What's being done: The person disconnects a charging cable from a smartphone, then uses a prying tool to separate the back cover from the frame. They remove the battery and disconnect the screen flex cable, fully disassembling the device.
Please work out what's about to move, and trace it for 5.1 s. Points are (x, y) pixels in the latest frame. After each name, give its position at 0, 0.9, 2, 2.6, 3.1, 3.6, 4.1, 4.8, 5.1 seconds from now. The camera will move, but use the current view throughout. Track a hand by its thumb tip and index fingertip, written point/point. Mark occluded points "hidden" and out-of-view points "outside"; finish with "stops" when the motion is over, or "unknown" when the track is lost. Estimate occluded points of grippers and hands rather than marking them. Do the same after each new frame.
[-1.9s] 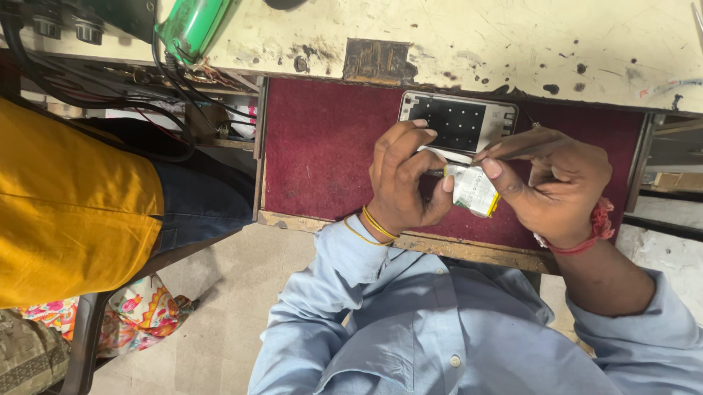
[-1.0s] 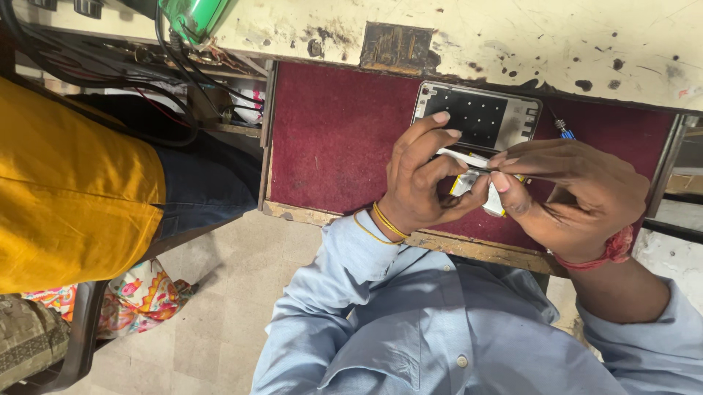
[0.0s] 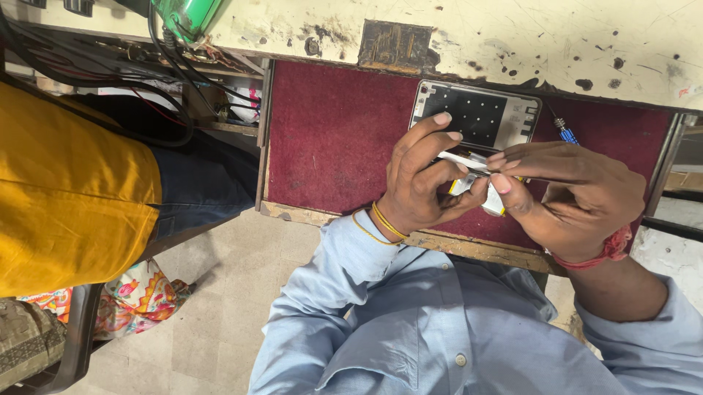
white phone frame: (462, 160) (489, 147) (472, 149) (477, 148) (477, 151) (478, 150) (477, 151) (473, 159) (474, 160)
phone screen panel with orange flex cable: (465, 167) (492, 153) (474, 155) (480, 156) (480, 159) (480, 157) (481, 159) (475, 167) (476, 168)
thin metal prying blade: (488, 172) hidden (514, 161) (512, 161) (510, 165) (511, 164) (514, 166) (511, 176) (507, 177)
left hand: (489, 172)/(456, 165) (509, 162)/(480, 147) (499, 157)/(464, 150) (498, 163)/(468, 150) (496, 167)/(467, 153) (486, 166)/(467, 149) (478, 158)/(466, 154) (496, 165)/(461, 160) (499, 166)/(460, 160)
right hand: (496, 174)/(515, 161) (587, 178)/(600, 149) (535, 178)/(534, 156) (540, 171)/(536, 152) (537, 175)/(532, 154) (538, 180)/(531, 158) (538, 186)/(534, 163) (535, 193)/(533, 173) (526, 195)/(521, 175)

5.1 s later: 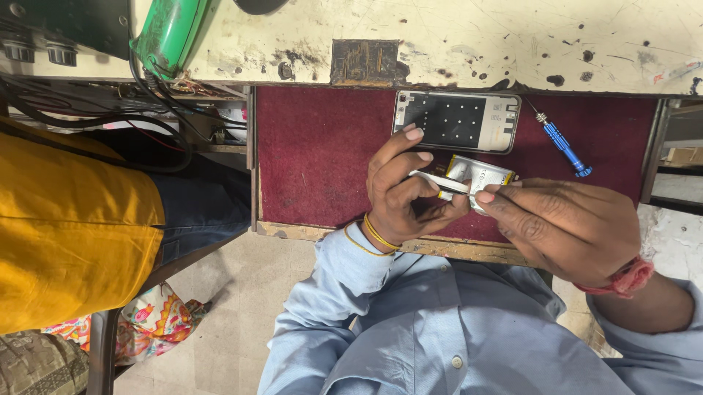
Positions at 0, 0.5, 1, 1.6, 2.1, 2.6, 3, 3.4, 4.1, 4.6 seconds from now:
white phone frame: (440, 181) (439, 179) (437, 177) (434, 174) (435, 177) (432, 176) (429, 175) stops
phone screen panel with orange flex cable: (443, 189) (440, 186) (438, 185) (435, 182) (436, 184) (433, 185) stops
thin metal prying blade: (473, 195) (468, 191) (466, 191) (468, 190) (466, 191) (462, 191) stops
left hand: (467, 184)/(424, 184) (467, 181)/(424, 180) (465, 183)/(422, 181) (464, 181)/(421, 176) (463, 182)/(421, 178) (461, 185)/(417, 180) (459, 181)/(416, 176) (456, 183)/(414, 175) (446, 196)/(416, 177) (444, 192)/(416, 173)
right hand: (495, 211)/(484, 195) (493, 212)/(483, 192) (489, 210)/(480, 191) (488, 207)/(483, 191) (492, 211)/(485, 195) (486, 207)/(479, 194) (483, 205)/(475, 190) (478, 206)/(473, 192) (486, 209)/(479, 186) (486, 211)/(479, 185)

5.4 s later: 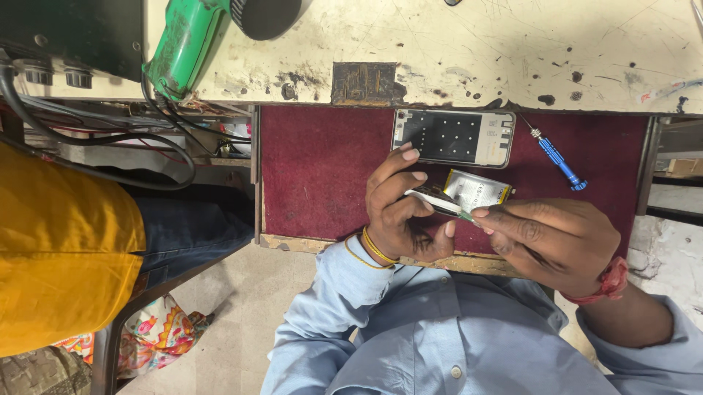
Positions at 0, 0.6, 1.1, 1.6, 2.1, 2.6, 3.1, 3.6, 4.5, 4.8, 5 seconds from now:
white phone frame: (434, 200) (438, 200) (442, 205) (456, 210) (452, 208) (446, 206) (450, 206) (445, 216) stops
phone screen panel with orange flex cable: (437, 208) (441, 209) (445, 215) (459, 220) (457, 217) (450, 216) (455, 215) (449, 226) stops
thin metal prying blade: (467, 216) (470, 216) (477, 225) (485, 229) (484, 232) (478, 232) (473, 229) (468, 237) stops
left hand: (454, 217)/(422, 203) (456, 217)/(428, 200) (455, 227)/(429, 208) (475, 219)/(443, 213) (471, 222)/(452, 219) (466, 220)/(447, 217) (470, 218)/(449, 215) (465, 231)/(443, 226) stops
right hand: (490, 232)/(484, 212) (490, 237)/(487, 213) (496, 231)/(491, 212) (504, 243)/(497, 221) (500, 234)/(498, 217) (490, 239)/(493, 221) (482, 244)/(489, 228) (476, 252)/(479, 238) (476, 236)/(472, 220) stops

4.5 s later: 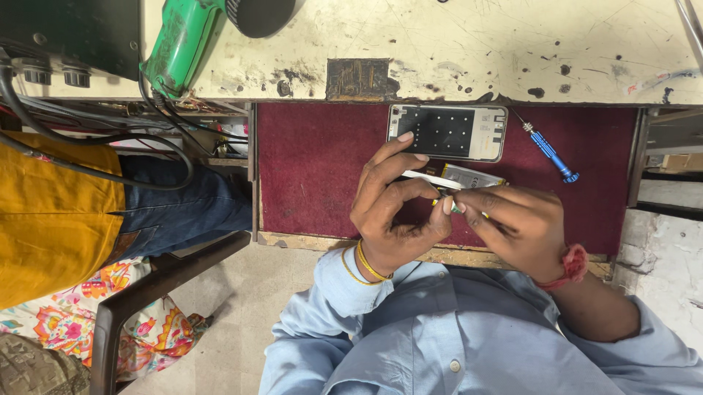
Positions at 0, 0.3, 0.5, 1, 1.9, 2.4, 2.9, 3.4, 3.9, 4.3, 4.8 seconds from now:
white phone frame: (433, 180) (432, 180) (432, 181) (433, 182) (434, 181) (437, 183) (439, 184) (436, 187) (432, 191) (425, 201) (423, 202)
phone screen panel with orange flex cable: (436, 189) (435, 189) (436, 190) (438, 193) (437, 192) (437, 202) (439, 203) (435, 207) (431, 212) (425, 222) (421, 225)
right hand: (467, 208)/(462, 192) (466, 206)/(461, 192) (467, 205)/(461, 192) (464, 207)/(461, 190) (463, 206)/(463, 196) (468, 206)/(466, 197) (464, 207)/(462, 193) (460, 207)/(457, 193) (457, 209)/(454, 199) (461, 213)/(459, 200) (467, 222)/(463, 212)

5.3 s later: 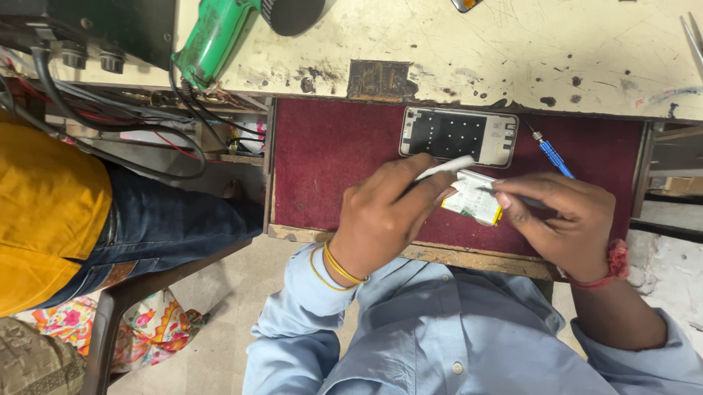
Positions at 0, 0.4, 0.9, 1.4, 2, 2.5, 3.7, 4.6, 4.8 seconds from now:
white phone frame: (442, 169) (442, 202) (440, 228) (422, 205) (419, 197) (430, 202) (395, 196) (367, 219) (369, 221)
phone screen panel with orange flex cable: (465, 216) (491, 244) (513, 295) (461, 229) (445, 209) (457, 240) (480, 179) (429, 209) (412, 213)
thin metal prying blade: (487, 190) (461, 168) (451, 176) (501, 215) (537, 198) hidden hidden hidden hidden
left hand: (446, 195)/(445, 176) (479, 251)/(463, 190) (472, 282)/(476, 210) (417, 195)/(386, 139) (413, 181)/(385, 131) (452, 216)/(417, 142) (349, 156)/(368, 122) (320, 166)/(375, 141) (321, 166)/(384, 143)
right hand: (503, 198)/(502, 184) (468, 176)/(466, 162) (458, 190)/(457, 173) (506, 217)/(508, 207) (538, 202)/(542, 192) (451, 249)/(442, 159) (501, 185)/(471, 159) (458, 189)/(474, 165) (449, 180)/(453, 169)

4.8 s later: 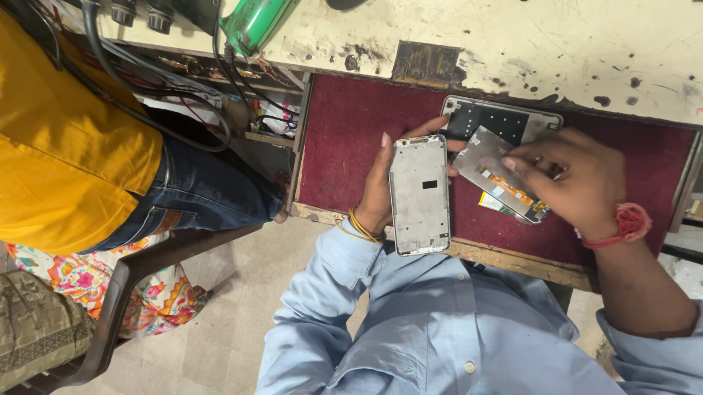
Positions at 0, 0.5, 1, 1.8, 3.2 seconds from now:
white phone frame: (421, 195) (459, 185) (457, 182) (462, 191) (450, 196)
phone screen panel with orange flex cable: (503, 174) (528, 149) stops
left hand: (382, 132)/(444, 118) (417, 123)/(468, 114) (443, 142)/(476, 114) (437, 140)/(476, 131) (447, 143)/(470, 144)
right hand: (510, 161)/(514, 150) (486, 200)/(484, 202) (491, 188)/(490, 178) (489, 201)/(491, 193) (668, 153)/(665, 136)

